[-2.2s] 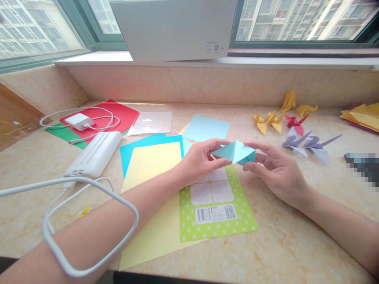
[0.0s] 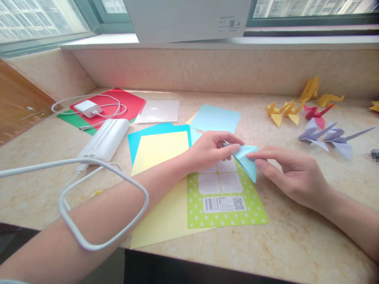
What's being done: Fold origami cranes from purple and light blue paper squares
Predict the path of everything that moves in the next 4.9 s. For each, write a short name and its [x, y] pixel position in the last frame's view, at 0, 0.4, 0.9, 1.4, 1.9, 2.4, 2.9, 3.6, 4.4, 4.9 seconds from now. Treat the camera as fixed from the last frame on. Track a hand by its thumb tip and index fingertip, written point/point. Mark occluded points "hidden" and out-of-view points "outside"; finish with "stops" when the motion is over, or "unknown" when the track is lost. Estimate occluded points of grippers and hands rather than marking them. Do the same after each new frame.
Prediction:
folded light blue origami paper: [247, 160] [248, 159] [248, 157] [247, 158] [247, 156] [246, 157] [247, 157] [247, 157] [247, 154] [247, 146]
left hand: [241, 150]/[244, 149] [243, 147]/[246, 148] [243, 148]/[246, 146] [242, 151]/[245, 148] [249, 159]/[249, 150] [247, 161]/[246, 156] [243, 149]/[243, 151] [245, 149]/[243, 152] [242, 142]/[245, 142] [235, 135]/[239, 142]
right hand: [258, 164]/[248, 161] [259, 163]/[249, 159] [260, 161]/[249, 155] [258, 162]/[247, 158] [258, 163]/[248, 159] [255, 167]/[245, 161] [257, 162]/[249, 157] [256, 162]/[248, 156] [260, 158]/[249, 154] [257, 159]/[251, 143]

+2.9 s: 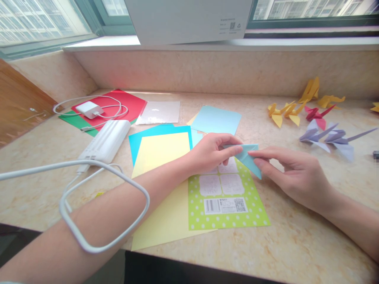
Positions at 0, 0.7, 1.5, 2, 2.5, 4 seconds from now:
folded light blue origami paper: [248, 158] [248, 158] [248, 155] [248, 147] [251, 146] [252, 158]
left hand: [245, 150]/[244, 152] [246, 150]/[244, 154] [243, 143]/[246, 143] [236, 136]/[240, 143] [245, 141]/[246, 145] [251, 160]/[248, 157]
right hand: [258, 163]/[250, 158] [257, 163]/[249, 157] [261, 160]/[251, 155] [259, 161]/[252, 144] [265, 156]/[257, 133] [255, 163]/[253, 154]

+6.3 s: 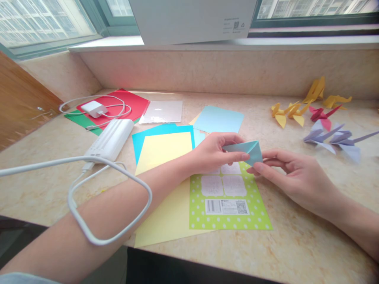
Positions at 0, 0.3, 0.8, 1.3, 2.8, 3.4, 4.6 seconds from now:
folded light blue origami paper: [249, 151] [250, 155] [250, 153] [248, 156] [254, 154] [254, 151] [248, 166]
left hand: [255, 160]/[248, 155] [255, 164]/[249, 160] [256, 161]/[252, 159] [251, 148]/[247, 158] [252, 159]/[255, 147] [253, 154]/[250, 151] [251, 155]/[250, 157]
right hand: [255, 169]/[250, 161] [254, 169]/[249, 165] [255, 167]/[252, 163] [257, 167]/[250, 154] [268, 153]/[262, 139] [262, 159]/[259, 140] [256, 167]/[272, 180]

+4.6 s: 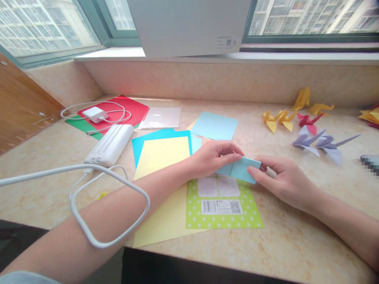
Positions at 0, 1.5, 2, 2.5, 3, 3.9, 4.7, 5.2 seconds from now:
folded light blue origami paper: [241, 169] [239, 168] [237, 171] [235, 173] [238, 169] [235, 173] stops
left hand: [243, 158]/[243, 160] [234, 146]/[237, 148] [233, 152]/[237, 151] [224, 140]/[237, 143] [231, 132]/[243, 135] [212, 166]/[215, 169] [211, 169]/[225, 172] [209, 163]/[219, 165]
right hand: [248, 170]/[263, 181] [250, 168]/[245, 167] [247, 174]/[238, 171] [244, 178]/[236, 176] [247, 175]/[235, 174] [250, 177]/[232, 175] [246, 183]/[238, 178] [245, 182]/[240, 181]

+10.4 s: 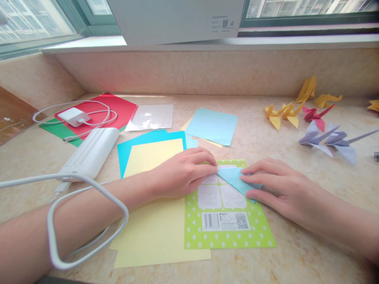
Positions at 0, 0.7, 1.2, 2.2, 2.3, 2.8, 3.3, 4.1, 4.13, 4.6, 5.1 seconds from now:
left hand: [208, 175]/[220, 176] [209, 175]/[221, 176] [207, 169]/[215, 164] [208, 169]/[211, 168] [209, 167]/[211, 165] [209, 168]/[213, 168] [208, 168]/[212, 169] stops

